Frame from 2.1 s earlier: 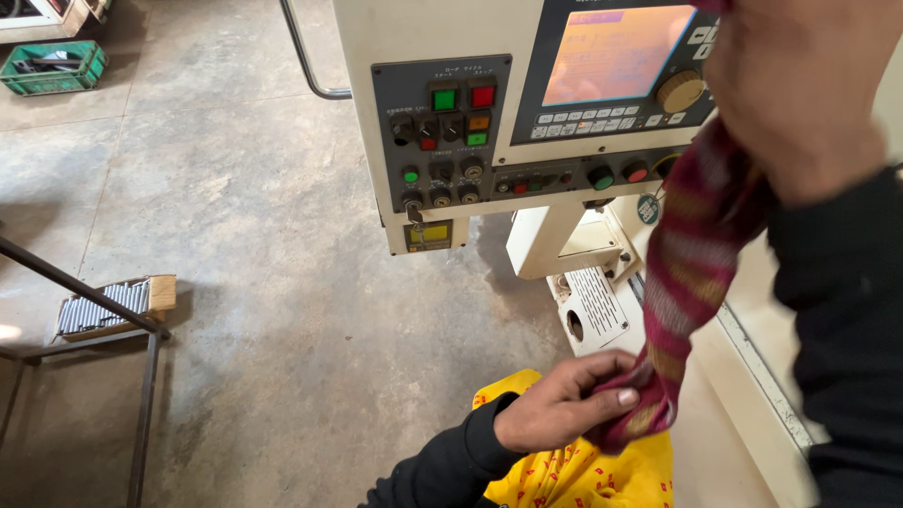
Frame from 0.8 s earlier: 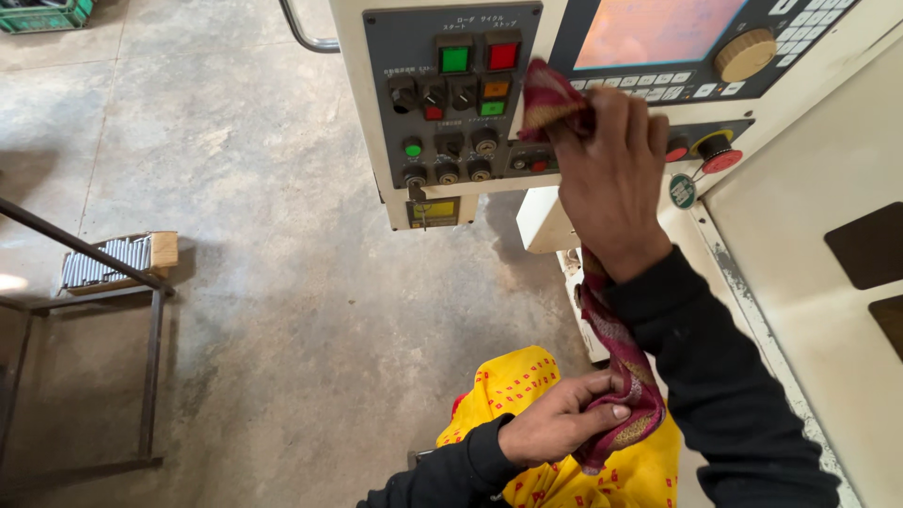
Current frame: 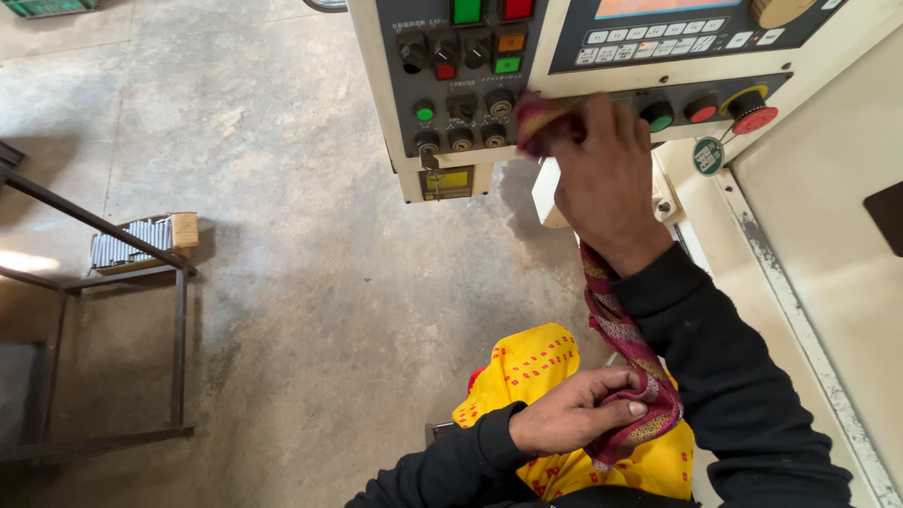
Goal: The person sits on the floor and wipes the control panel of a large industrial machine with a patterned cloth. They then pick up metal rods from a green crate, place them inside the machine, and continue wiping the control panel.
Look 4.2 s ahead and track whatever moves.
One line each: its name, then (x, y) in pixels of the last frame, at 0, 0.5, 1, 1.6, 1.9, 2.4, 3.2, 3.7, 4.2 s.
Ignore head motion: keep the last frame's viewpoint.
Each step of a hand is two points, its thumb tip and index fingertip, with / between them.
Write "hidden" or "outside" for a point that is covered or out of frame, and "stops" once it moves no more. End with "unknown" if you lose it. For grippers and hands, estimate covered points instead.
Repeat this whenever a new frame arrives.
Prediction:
maroon patterned cloth: (604, 299) (595, 293) (590, 303) (575, 303) (584, 295) (552, 348) (593, 172) (603, 172) (566, 176)
left hand: (642, 406)/(658, 400) (631, 408)/(646, 403) (628, 414)/(640, 412) (616, 423)/(628, 422) (620, 427)/(636, 424) (543, 344)/(560, 316) (484, 348)/(502, 336) (492, 353)/(511, 346) (499, 360)/(518, 356)
right hand: (566, 155)/(561, 148) (561, 152)/(556, 136) (560, 166)/(563, 155) (575, 164)/(593, 123) (586, 169)/(595, 131) (556, 328)/(555, 297) (597, 171)/(623, 155) (607, 172)/(634, 159) (552, 190)/(582, 163)

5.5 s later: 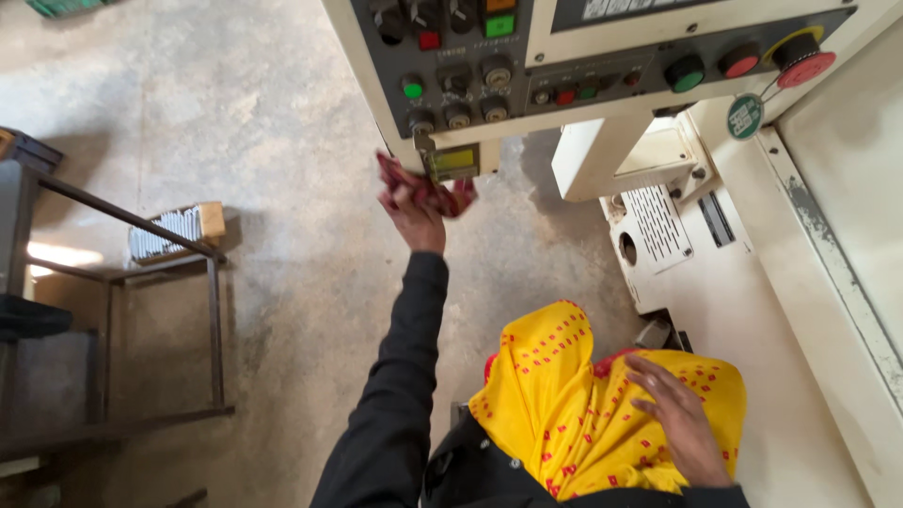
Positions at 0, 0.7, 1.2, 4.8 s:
maroon patterned cloth: (430, 190) (491, 177) (554, 289) hidden
left hand: (423, 189)/(412, 180) (489, 222)/(498, 194) (545, 279)/(558, 269) (548, 314)/(553, 307)
right hand: (644, 376)/(629, 358) (714, 426)/(699, 408) (636, 366)/(644, 332) unknown

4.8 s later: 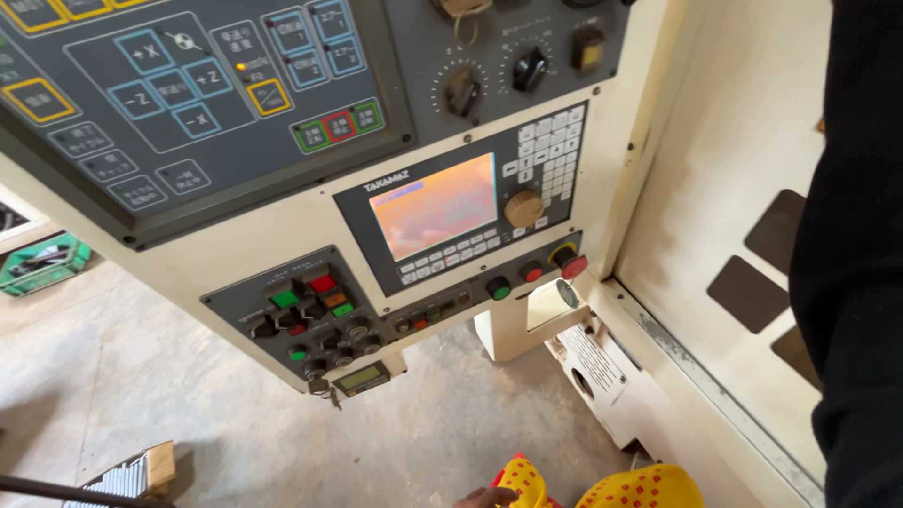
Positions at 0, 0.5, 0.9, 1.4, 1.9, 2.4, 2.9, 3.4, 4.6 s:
maroon patterned cloth: hidden hidden hidden (621, 194) (640, 333) (607, 465) (508, 495) (523, 504) (563, 442)
left hand: (512, 500)/(517, 489) outside outside outside (574, 507)/(582, 489) (549, 460)/(592, 439) (459, 466)/(488, 453) (412, 471)/(437, 457) outside

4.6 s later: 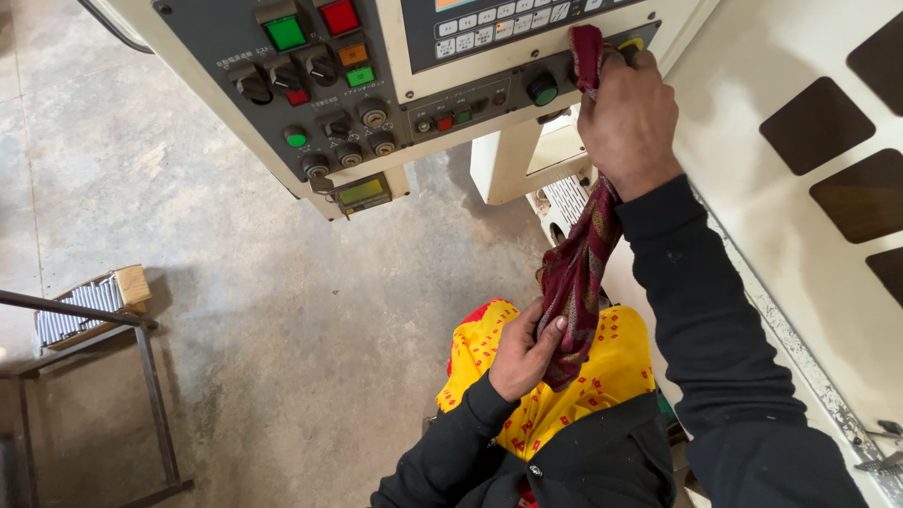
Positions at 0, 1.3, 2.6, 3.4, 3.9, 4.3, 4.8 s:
maroon patterned cloth: (586, 240) (557, 298) (542, 119) (516, 288) (593, 295) (645, 327) (633, 438)
left hand: (565, 320)/(568, 307) (504, 296)/(506, 282) (531, 329)/(540, 317) (493, 289)/(499, 270) (548, 308)/(558, 278) (617, 363)/(625, 323) outside
right hand: (589, 95)/(602, 63) (612, 240)/(615, 228) (545, 163)/(536, 135) (519, 281)/(515, 262) (650, 281)/(634, 248) (625, 331)/(638, 299) (607, 414)/(605, 393)

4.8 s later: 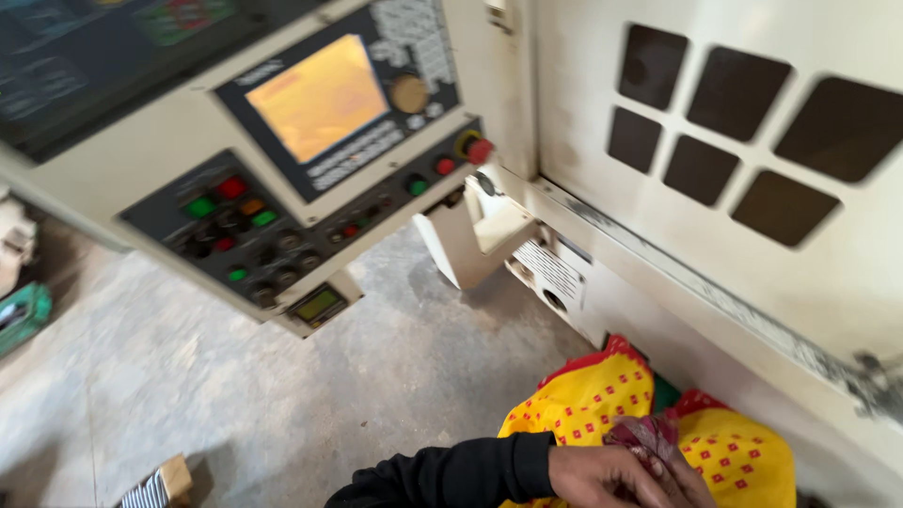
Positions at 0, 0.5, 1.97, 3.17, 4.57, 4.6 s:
maroon patterned cloth: (649, 444) outside outside hidden hidden hidden
left hand: outside (672, 445)/(715, 481) outside (699, 461)/(708, 453) (667, 442)/(694, 444) (666, 445)/(693, 447)
right hand: (628, 435)/(622, 415) outside outside unknown

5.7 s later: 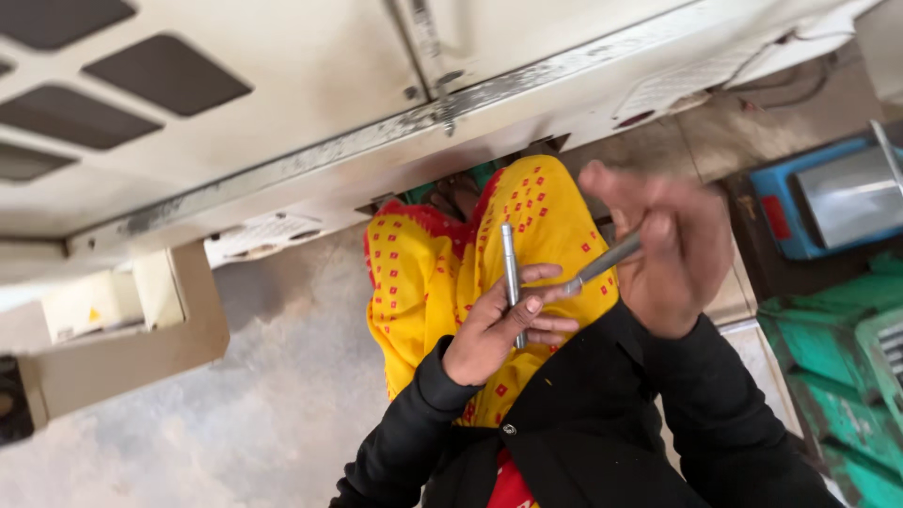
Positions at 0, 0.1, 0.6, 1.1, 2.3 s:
bunch of steel rods: (553, 279) (519, 279) (476, 288) (404, 308) (354, 330)
left hand: (526, 301)/(546, 280) (527, 306)/(547, 283) (487, 295)/(502, 283) (397, 308)/(414, 287) (357, 303)/(362, 305)
right hand: (672, 228)/(662, 189) (523, 308)/(502, 295) (527, 312)/(526, 283) (434, 330)/(435, 324) (553, 266)/(551, 256)

